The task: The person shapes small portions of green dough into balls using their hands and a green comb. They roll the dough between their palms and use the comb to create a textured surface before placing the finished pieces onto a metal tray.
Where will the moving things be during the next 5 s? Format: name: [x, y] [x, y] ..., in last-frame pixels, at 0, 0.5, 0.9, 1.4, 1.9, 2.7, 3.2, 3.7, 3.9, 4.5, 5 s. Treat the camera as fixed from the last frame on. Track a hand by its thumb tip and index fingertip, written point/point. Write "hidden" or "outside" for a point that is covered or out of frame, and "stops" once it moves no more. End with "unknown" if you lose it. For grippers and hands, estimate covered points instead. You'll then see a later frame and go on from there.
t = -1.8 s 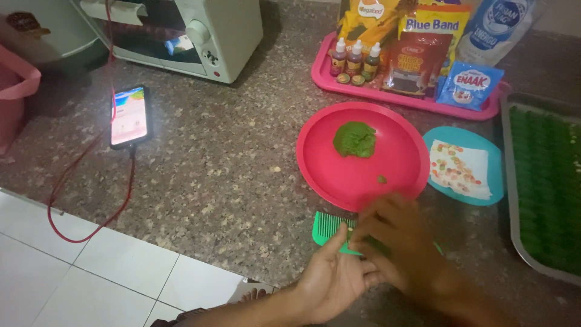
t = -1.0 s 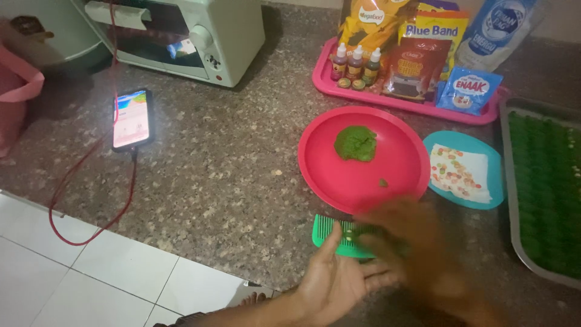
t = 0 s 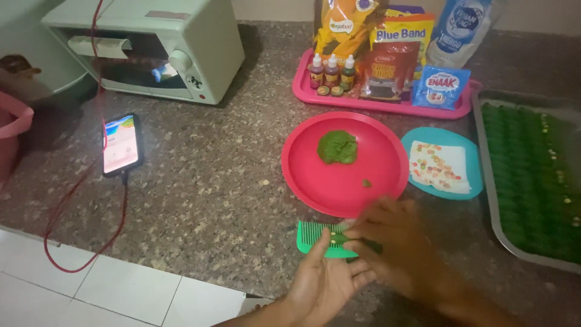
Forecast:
green plastic comb: [352, 247] [347, 246] [348, 245] [360, 242] [331, 245] [358, 246] [363, 245] [365, 251] [363, 247] stops
small green dough piece with sprinkles: [339, 239] [334, 237] [336, 236] [341, 237] [349, 231] outside outside hidden hidden hidden hidden
left hand: [326, 228]/[349, 231] [324, 228]/[352, 227] [323, 227]/[353, 224] [324, 228]/[351, 228] [318, 228]/[350, 223] [329, 226]/[362, 222] stops
right hand: [345, 243]/[347, 240] [352, 244]/[341, 237] [357, 250]/[346, 236] [342, 240]/[343, 232] [358, 228]/[353, 225] outside outside [486, 100]/[476, 97] [359, 135]/[358, 129] [352, 138]/[346, 134] [350, 136]/[346, 134]

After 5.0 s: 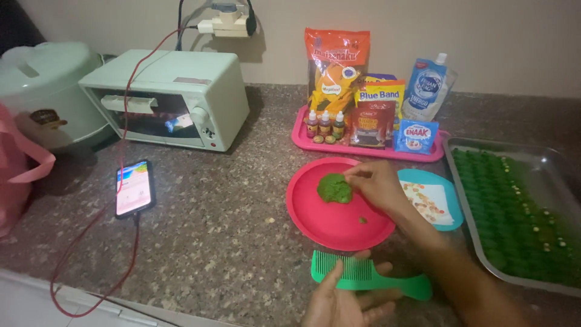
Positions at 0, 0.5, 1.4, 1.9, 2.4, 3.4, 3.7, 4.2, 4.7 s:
small green dough piece: hidden [356, 186] [347, 233] [351, 236] [353, 234] [348, 224] [349, 225] [348, 230] [345, 225]
left hand: [342, 262]/[367, 253] [338, 260]/[363, 252] [329, 259]/[363, 255] stops
right hand: [347, 177]/[343, 176] [360, 182]/[346, 177] [347, 238]/[334, 229] [352, 233]/[337, 235] [356, 224]/[339, 228] [356, 231]/[335, 212] [354, 229]/[339, 225] [350, 223]/[339, 226] [354, 226]/[335, 214]

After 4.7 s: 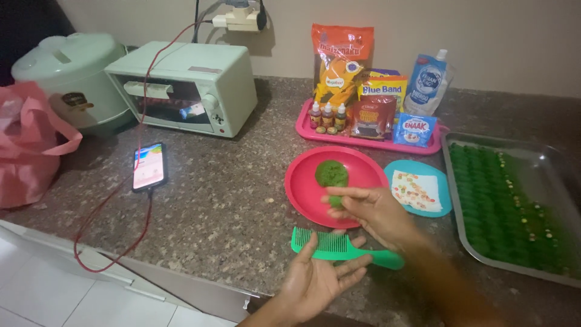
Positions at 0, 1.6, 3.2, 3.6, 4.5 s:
green plastic comb: [347, 249] [343, 256] [340, 248] stops
small green dough piece: [335, 201] hidden hidden [318, 278] hidden
left hand: [316, 232]/[347, 230] [303, 241]/[341, 230] [303, 256]/[285, 224] [294, 225]/[345, 220] [295, 228]/[335, 224]
right hand: [342, 201]/[327, 192] [257, 308]/[249, 245] [362, 270]/[351, 238] [297, 214]/[291, 183] [252, 297]/[241, 244]

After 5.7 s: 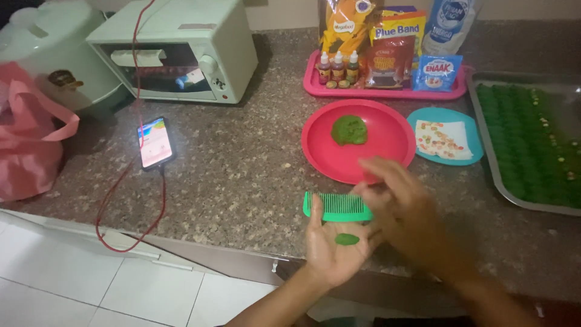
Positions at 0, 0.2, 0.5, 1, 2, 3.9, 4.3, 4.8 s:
green plastic comb: [358, 209] [363, 207] [363, 208] [360, 208] [356, 207] [371, 209] [367, 211] [366, 207]
left hand: [315, 193]/[360, 190] [316, 194]/[364, 184] [317, 192]/[366, 183] [317, 192]/[361, 186] [316, 192]/[357, 185] [317, 195]/[370, 179] [319, 197]/[361, 178] [317, 211]/[339, 188]
right hand: [364, 193]/[357, 168] [361, 238]/[357, 221] [355, 239]/[352, 236] [358, 238]/[355, 235] [349, 240]/[348, 229] [322, 215]/[302, 164] [303, 199]/[303, 153] [284, 285]/[275, 223]

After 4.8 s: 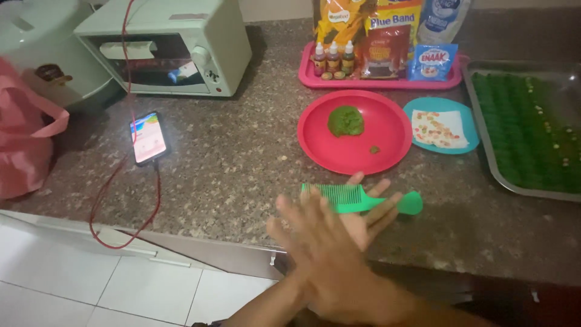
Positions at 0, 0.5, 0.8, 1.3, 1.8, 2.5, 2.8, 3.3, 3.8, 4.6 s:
green plastic comb: [362, 199] [363, 202] [356, 201] [363, 202] [359, 200] [357, 209] [357, 203] [357, 202] [355, 209] [359, 206]
small green dough piece: hidden hidden [345, 225] hidden hidden hidden [339, 195] [337, 204] [339, 201] [343, 195]
left hand: [314, 204]/[335, 180] [309, 200]/[357, 177] [313, 187]/[371, 174] [314, 191]/[350, 164] [316, 188]/[330, 159] [330, 191]/[370, 177] [327, 191]/[353, 189] [325, 193]/[357, 192] [325, 188]/[381, 181] [326, 189]/[345, 189]
right hand: [283, 278]/[272, 216] [292, 253]/[279, 200] [321, 169]/[315, 129] [314, 185]/[309, 141] [319, 200]/[320, 152] [327, 144]/[334, 107] [342, 196]/[340, 177] [332, 201]/[331, 178] [323, 152]/[334, 149] [345, 197]/[347, 191]

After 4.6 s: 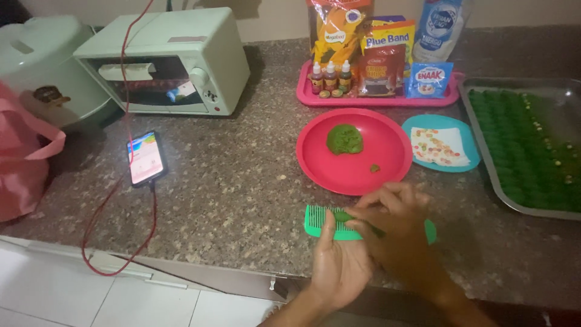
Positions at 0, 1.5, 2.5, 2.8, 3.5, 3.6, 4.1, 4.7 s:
green plastic comb: [361, 228] [373, 230] [372, 230] [375, 229] [378, 227] [376, 231] [357, 229] [358, 233]
small green dough piece: [344, 217] [352, 217] [352, 218] [355, 216] [357, 214] [354, 218] [362, 219] [356, 217]
left hand: [327, 211]/[347, 210] [339, 210]/[379, 205] [339, 212]/[377, 206] [342, 211]/[381, 205] [345, 210]/[383, 203] [342, 212]/[378, 206] [338, 212]/[377, 208] [340, 216]/[379, 215]
right hand: [347, 220]/[349, 213] [453, 132]/[439, 136] [428, 139]/[425, 145] [429, 138]/[428, 144] [415, 133]/[416, 136] [394, 147]/[400, 152] [344, 211]/[353, 216] [349, 221]/[344, 216]

